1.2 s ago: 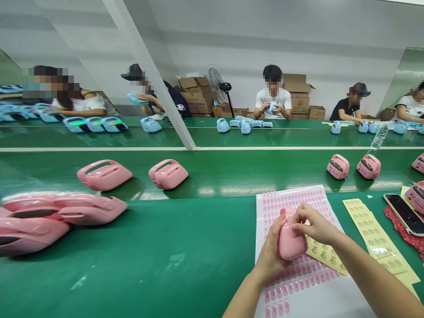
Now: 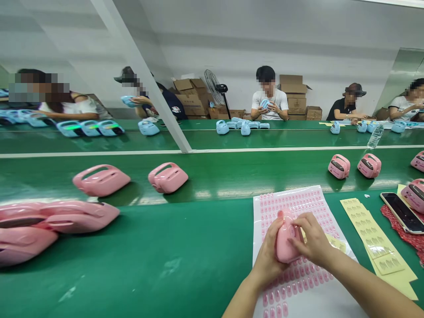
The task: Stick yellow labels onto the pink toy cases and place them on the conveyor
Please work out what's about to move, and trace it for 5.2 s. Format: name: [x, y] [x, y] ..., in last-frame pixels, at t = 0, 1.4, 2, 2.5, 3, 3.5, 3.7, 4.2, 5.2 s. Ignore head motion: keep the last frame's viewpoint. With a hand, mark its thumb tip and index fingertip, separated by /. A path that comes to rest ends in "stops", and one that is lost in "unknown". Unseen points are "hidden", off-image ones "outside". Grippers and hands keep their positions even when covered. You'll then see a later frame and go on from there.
pink toy case with handle: [288, 240] [303, 164] [310, 166] stops
pink toy case with handle: [168, 178] [168, 178] [168, 178] [168, 178] [168, 178] [168, 178] [168, 178] [168, 178] [220, 184]
yellow label sheet: [333, 245] [311, 250] [307, 247] [308, 249] [308, 247] [310, 247] [308, 249] [300, 246] [300, 246]
left hand: [290, 256]/[282, 222] [295, 254]/[300, 250] [294, 257]/[297, 247] [295, 257]/[298, 248] [295, 258]/[298, 248] [295, 257]/[298, 248] [296, 277]/[299, 252] [200, 196]/[202, 195] [249, 204]/[247, 207]
right hand: [291, 237]/[290, 227] [306, 184]/[303, 179] [305, 233]/[299, 228] [304, 233]/[302, 235] [305, 231]/[301, 234] [306, 231]/[304, 233] [307, 230]/[305, 230] [307, 237]/[305, 224] [298, 217]/[301, 204]

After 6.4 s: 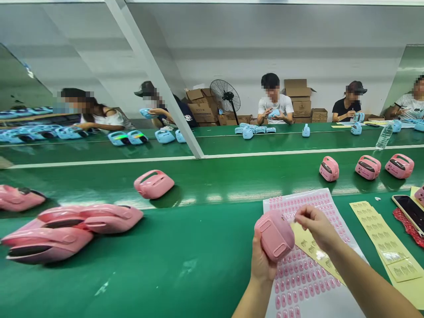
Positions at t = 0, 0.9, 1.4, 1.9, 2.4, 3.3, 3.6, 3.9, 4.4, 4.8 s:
pink toy case with handle: [274, 235] [270, 236] [260, 233] [264, 231] [252, 232] [251, 235] [252, 232] [263, 229] [287, 236] [289, 237]
left hand: [257, 226]/[268, 217] [261, 231]/[258, 223] [243, 229]/[256, 216] [251, 228]/[257, 216] [243, 233]/[253, 220] [245, 236]/[258, 221] [242, 233]/[253, 220] [263, 229]/[260, 214] [295, 256]/[284, 221] [297, 255]/[285, 221]
right hand: [295, 216]/[298, 218] [282, 233]/[284, 238] [306, 229]/[308, 234] [288, 203]/[285, 198] [273, 209]/[273, 214] [266, 229]/[266, 231] [284, 201]/[281, 195] [279, 197]/[278, 198] [289, 221]/[292, 225] [290, 226]/[293, 230]

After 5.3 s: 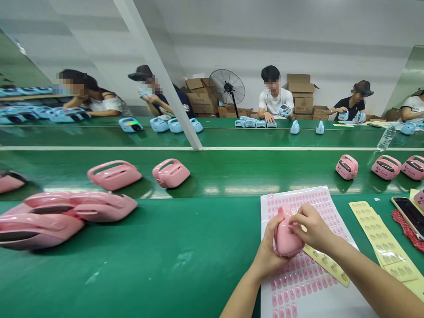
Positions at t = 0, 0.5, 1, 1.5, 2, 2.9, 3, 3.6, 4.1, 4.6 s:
pink toy case with handle: [289, 235] [290, 235] [285, 235] [302, 161] [316, 169] stops
pink toy case with handle: [171, 173] [171, 173] [171, 173] [171, 173] [171, 173] [171, 173] [171, 173] [171, 173] [178, 159] [248, 185]
yellow label sheet: [321, 258] [321, 258] [321, 258] [317, 247] [317, 247] [316, 248] [311, 246] stops
left hand: [294, 251]/[283, 217] [294, 253]/[284, 220] [277, 266]/[272, 216] [301, 278]/[311, 249] [296, 257]/[301, 248] [297, 266]/[308, 253] [294, 279]/[303, 259] [180, 183]/[181, 183] [196, 168]/[197, 168] [265, 211]/[265, 208]
right hand: [290, 225]/[290, 227] [289, 231]/[289, 208] [292, 222]/[295, 223] [308, 168]/[309, 166] [312, 197]/[309, 189] [305, 225]/[306, 228] [307, 227]/[306, 228] [309, 238]/[310, 219] [308, 243]/[308, 222] [292, 214]/[297, 197]

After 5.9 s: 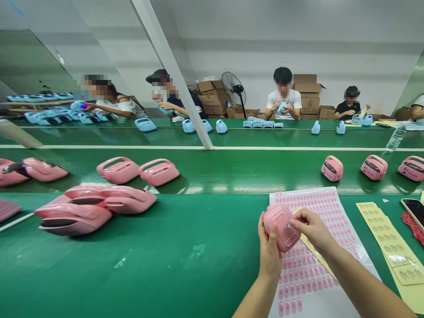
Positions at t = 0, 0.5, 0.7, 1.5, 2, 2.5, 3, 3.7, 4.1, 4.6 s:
pink toy case with handle: [282, 227] [281, 227] [280, 227] [260, 220] [255, 221] [248, 226] [249, 227] [250, 227] [249, 227] [268, 218]
left hand: [272, 222]/[264, 211] [272, 222]/[263, 213] [272, 222]/[264, 213] [242, 222]/[254, 206] [243, 224]/[252, 210] [236, 231]/[248, 214] [240, 231]/[252, 215] [242, 231]/[253, 214] [239, 231]/[249, 216] [271, 228]/[256, 207]
right hand: [289, 220]/[292, 225] [288, 221]/[290, 226] [287, 223]/[287, 229] [319, 224]/[316, 228] [281, 195]/[278, 191] [268, 213]/[268, 217] [265, 217]/[267, 223] [266, 225]/[262, 223] [269, 227]/[256, 221] [279, 190]/[277, 192]

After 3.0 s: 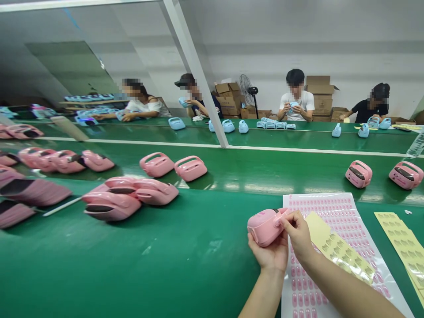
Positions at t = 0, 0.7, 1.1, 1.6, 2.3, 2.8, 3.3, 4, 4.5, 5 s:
pink toy case with handle: [266, 227] [267, 227] [266, 227] [286, 219] [317, 233] [318, 234] [320, 232] [326, 245] [333, 162] [348, 168]
left hand: [254, 229]/[266, 214] [256, 230]/[267, 214] [253, 230]/[263, 215] [286, 230]/[270, 207] [308, 252]/[300, 216] [309, 251]/[301, 215] [309, 250]/[301, 215] [313, 275]/[295, 220] [319, 269]/[326, 248] [321, 263]/[330, 251]
right hand: [280, 218]/[281, 225] [281, 226]/[276, 224] [283, 229]/[271, 222] [292, 191]/[290, 194] [306, 223]/[309, 225] [310, 224]/[308, 228] [308, 228]/[309, 206] [311, 219]/[309, 225] [333, 167]/[333, 167] [333, 201]/[331, 195]

